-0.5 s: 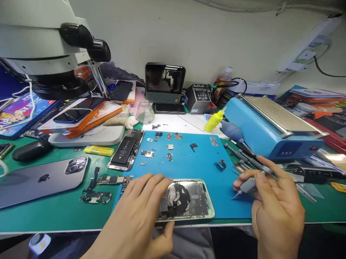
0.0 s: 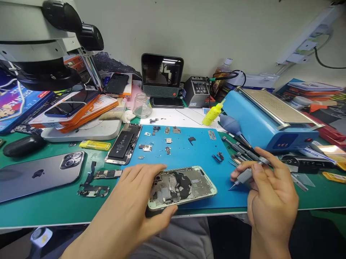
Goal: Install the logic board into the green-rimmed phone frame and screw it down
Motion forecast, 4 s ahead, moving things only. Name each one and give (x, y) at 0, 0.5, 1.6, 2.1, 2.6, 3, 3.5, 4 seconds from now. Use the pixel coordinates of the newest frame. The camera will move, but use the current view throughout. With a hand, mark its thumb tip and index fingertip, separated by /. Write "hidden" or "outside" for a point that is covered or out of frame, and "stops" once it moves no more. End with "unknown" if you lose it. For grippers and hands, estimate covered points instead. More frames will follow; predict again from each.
green-rimmed phone frame: (180, 187) (177, 190) (178, 196) (178, 194) (164, 186) (183, 198) (176, 195) (174, 191)
thick grey precision screwdriver: (247, 175) (246, 175) (246, 175) (254, 180) (242, 171) (243, 168) (244, 164) hidden
left hand: (162, 196)/(167, 170) (160, 199)/(171, 170) (158, 205)/(173, 180) (158, 204)/(163, 167) (149, 148)/(162, 146) (192, 174)/(199, 173) (183, 222)/(188, 176) (173, 210)/(176, 178)
right hand: (248, 159)/(253, 148) (249, 160)/(253, 148) (248, 160)/(253, 148) (258, 158)/(263, 147) (240, 158)/(240, 145) (238, 161)/(235, 153) (240, 159)/(234, 154) (216, 161)/(220, 158)

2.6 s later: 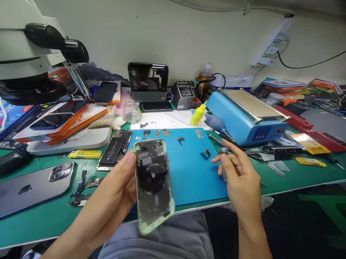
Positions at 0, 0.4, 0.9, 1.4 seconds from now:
green-rimmed phone frame: (154, 184) (173, 193) (168, 193) (165, 189)
left hand: (136, 150)/(151, 148) (179, 170)/(187, 170) (176, 217)/(177, 173) (166, 208)/(165, 176)
right hand: (222, 152)/(222, 140) (221, 154)/(219, 147) (223, 152)/(220, 148) (202, 156)/(206, 154)

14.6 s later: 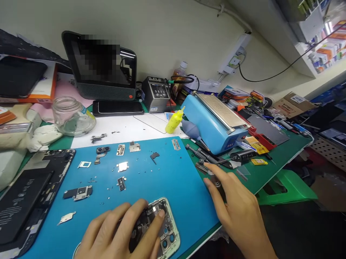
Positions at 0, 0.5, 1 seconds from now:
thick grey precision screwdriver: (217, 184) (208, 183) (208, 183)
silver knurled precision screwdriver: (204, 169) (205, 167) (233, 180)
right hand: (207, 178)/(203, 162) (210, 166)/(207, 163) (241, 176)/(235, 167)

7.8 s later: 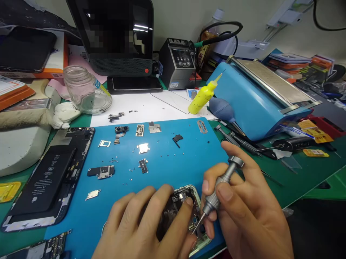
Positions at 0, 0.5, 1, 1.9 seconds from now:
silver knurled precision screwdriver: (217, 193) (211, 191) stops
right hand: (219, 172)/(219, 142) (206, 177)/(212, 145) (203, 175)/(210, 144) (203, 175)/(208, 144)

